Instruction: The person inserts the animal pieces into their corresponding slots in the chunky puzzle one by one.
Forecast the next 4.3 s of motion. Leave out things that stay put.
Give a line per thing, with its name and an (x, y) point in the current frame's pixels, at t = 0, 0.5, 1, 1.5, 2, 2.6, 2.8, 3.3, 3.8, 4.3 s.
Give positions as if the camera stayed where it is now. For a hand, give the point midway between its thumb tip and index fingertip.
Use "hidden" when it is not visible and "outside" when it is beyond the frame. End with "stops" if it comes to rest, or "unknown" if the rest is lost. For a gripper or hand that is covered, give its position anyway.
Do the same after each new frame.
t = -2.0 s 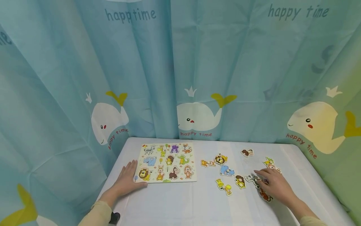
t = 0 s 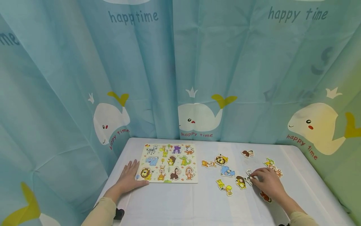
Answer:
black and white zebra puzzle piece: (249, 178) (249, 178) (249, 177) (248, 177) (234, 165) (200, 155) (193, 156) (179, 156) (170, 154) (163, 155)
right hand: (251, 180) (251, 179) (251, 180) (251, 178) (236, 164) (200, 156) (193, 156) (180, 156) (171, 154) (165, 154)

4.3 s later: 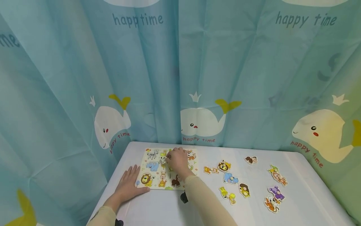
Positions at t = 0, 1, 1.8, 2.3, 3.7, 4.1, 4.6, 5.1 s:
black and white zebra puzzle piece: (165, 159) (155, 156) (153, 156) stops
right hand: (166, 159) (158, 157) (154, 156) (153, 156) (152, 154) (154, 153) (172, 152) (197, 156)

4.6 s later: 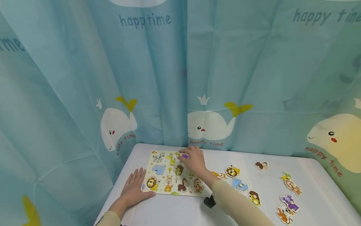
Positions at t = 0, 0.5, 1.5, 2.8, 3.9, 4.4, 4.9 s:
right hand: (178, 156) (205, 160) (239, 167) (239, 198) (236, 205) stops

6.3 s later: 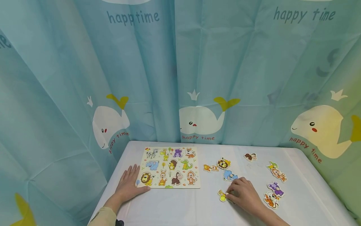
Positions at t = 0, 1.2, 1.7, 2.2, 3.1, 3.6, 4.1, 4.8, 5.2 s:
yellow giraffe puzzle piece: (225, 196) (225, 196) (225, 193) (220, 181) (197, 164) (186, 158) (177, 157) (169, 155) (167, 155)
right hand: (226, 197) (226, 196) (226, 194) (222, 181) (198, 164) (187, 158) (178, 157) (171, 155) (170, 155)

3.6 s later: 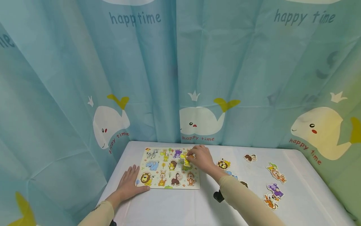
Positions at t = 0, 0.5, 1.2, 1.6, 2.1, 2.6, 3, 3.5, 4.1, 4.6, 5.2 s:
yellow giraffe puzzle piece: (186, 159) (177, 157) (169, 155) (167, 155) (166, 155) stops
right hand: (187, 158) (178, 157) (171, 155) (170, 155) (169, 155) (167, 155) stops

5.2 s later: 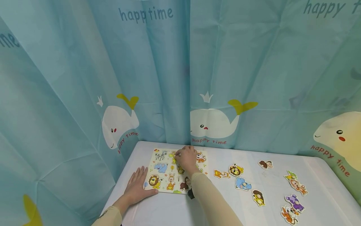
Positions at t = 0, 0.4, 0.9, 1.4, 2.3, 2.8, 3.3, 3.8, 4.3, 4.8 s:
right hand: (175, 157) (175, 156) (179, 153) (184, 148) (206, 154) (218, 163) (237, 172) (249, 178) (263, 181) (279, 180)

